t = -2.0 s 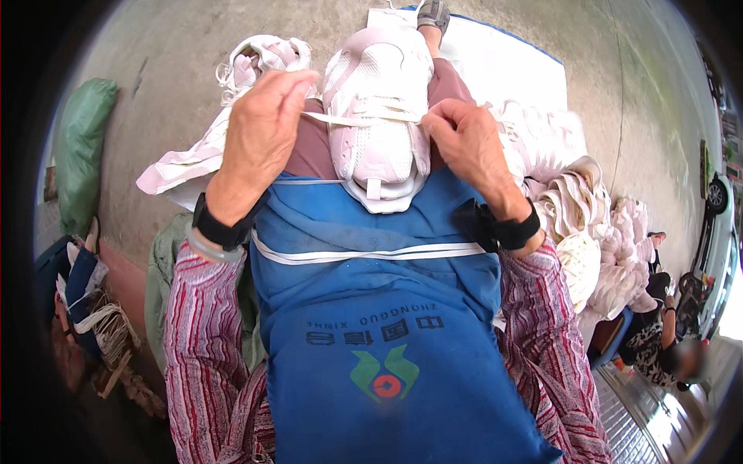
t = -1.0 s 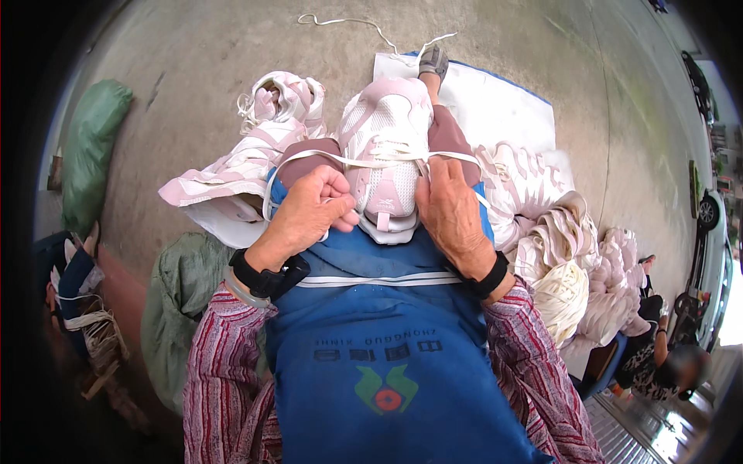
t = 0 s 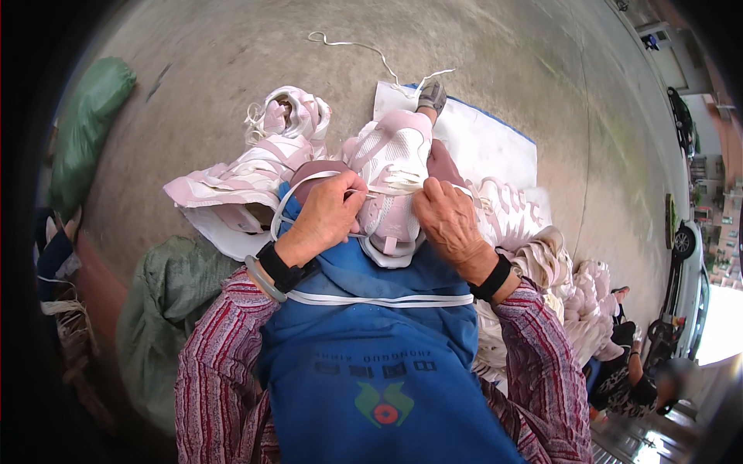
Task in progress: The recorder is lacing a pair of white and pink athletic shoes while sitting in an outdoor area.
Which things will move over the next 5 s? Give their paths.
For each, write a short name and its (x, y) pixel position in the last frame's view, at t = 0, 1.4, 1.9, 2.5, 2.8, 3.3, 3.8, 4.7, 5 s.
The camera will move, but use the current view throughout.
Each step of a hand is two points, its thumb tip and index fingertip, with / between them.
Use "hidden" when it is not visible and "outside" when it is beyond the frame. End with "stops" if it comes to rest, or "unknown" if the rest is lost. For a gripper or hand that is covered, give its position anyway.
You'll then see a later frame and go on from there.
white and pink sneaker: (392, 186) (395, 182) (390, 185) (391, 185) (389, 186) (393, 186) (400, 189) (424, 206) (404, 192)
white flat shoelace: (389, 186) (393, 184) (384, 182) (388, 183) (387, 183) (393, 182) (404, 189) (433, 204) (415, 194)
left hand: (364, 192)/(362, 191) (366, 179)/(363, 182) (354, 190)/(353, 191) (359, 187)/(359, 183) (356, 194)/(352, 191) (358, 191)/(356, 179) (395, 240)/(410, 222) (506, 429)/(530, 419) (404, 260)/(406, 266)
right hand: (424, 210)/(424, 198) (386, 198)/(382, 196) (380, 201)/(374, 196) (378, 202)/(373, 195) (377, 202)/(370, 194) (380, 204)/(387, 205) (425, 242)/(427, 241) (448, 252)/(434, 255) (443, 256)/(434, 258)

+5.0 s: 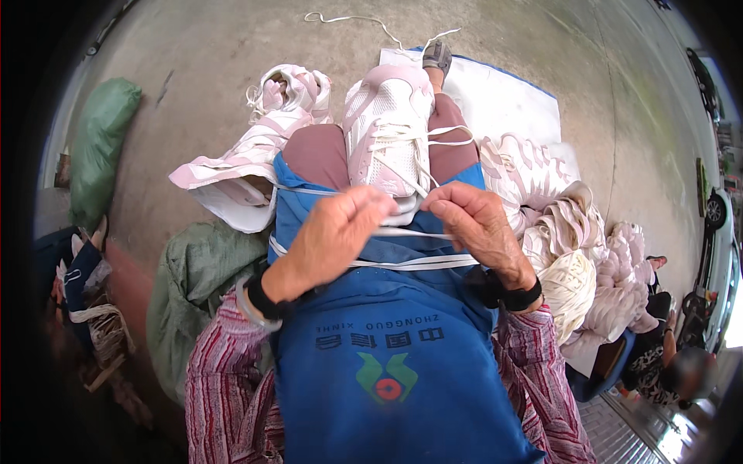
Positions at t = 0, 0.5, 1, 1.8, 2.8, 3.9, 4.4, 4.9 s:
left hand: (391, 211)/(397, 218) (376, 150)/(372, 142) (368, 138)/(367, 150) (361, 150)/(361, 155) (388, 176)/(401, 188) (350, 196)/(357, 210) (381, 215)/(377, 225) (371, 195)/(369, 207)
right hand: (437, 206)/(430, 210) (396, 209)/(391, 212) (406, 216)/(401, 219) (436, 233)/(428, 236) (437, 227)/(428, 217) (413, 147)/(419, 134) (418, 182)/(436, 168) (401, 190)/(411, 192)

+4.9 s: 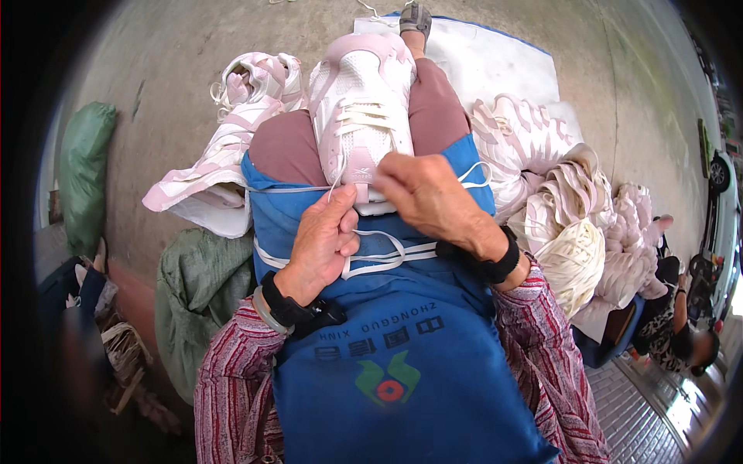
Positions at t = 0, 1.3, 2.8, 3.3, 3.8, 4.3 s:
left hand: (349, 184)/(349, 197) (282, 196)/(302, 209) (344, 194)/(361, 197) (351, 178)/(357, 186) (370, 179)/(367, 186) (373, 179)/(369, 186)
right hand: (381, 176)/(394, 176) (440, 152)/(441, 158) (402, 134)/(393, 129) (392, 138)/(392, 135) (387, 136)/(386, 133) (373, 143)/(365, 132)

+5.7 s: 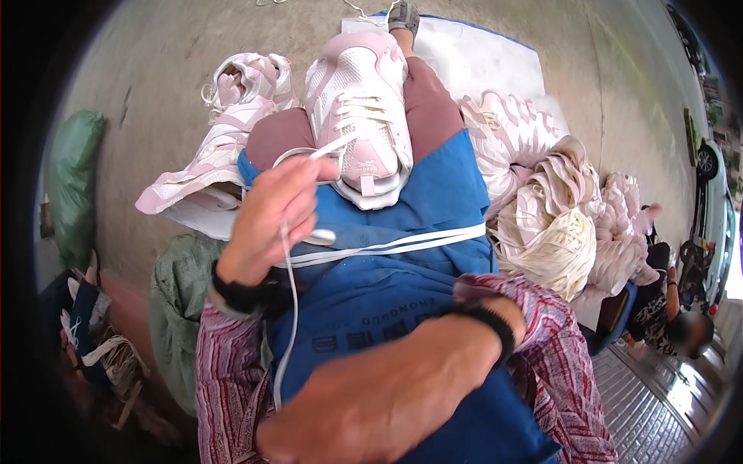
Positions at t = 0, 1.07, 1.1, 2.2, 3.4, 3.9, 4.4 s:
left hand: (307, 156)/(332, 171) (296, 182)/(290, 181) (295, 176)/(287, 169) (347, 147)/(342, 144) (345, 160)/(337, 137) (316, 144)/(309, 141) (186, 207)/(188, 209)
right hand: outside (395, 145)/(395, 135) (395, 149)/(396, 139) (384, 132)/(377, 121) (386, 128)/(383, 129) (396, 131)/(394, 133) (372, 123)/(370, 114)

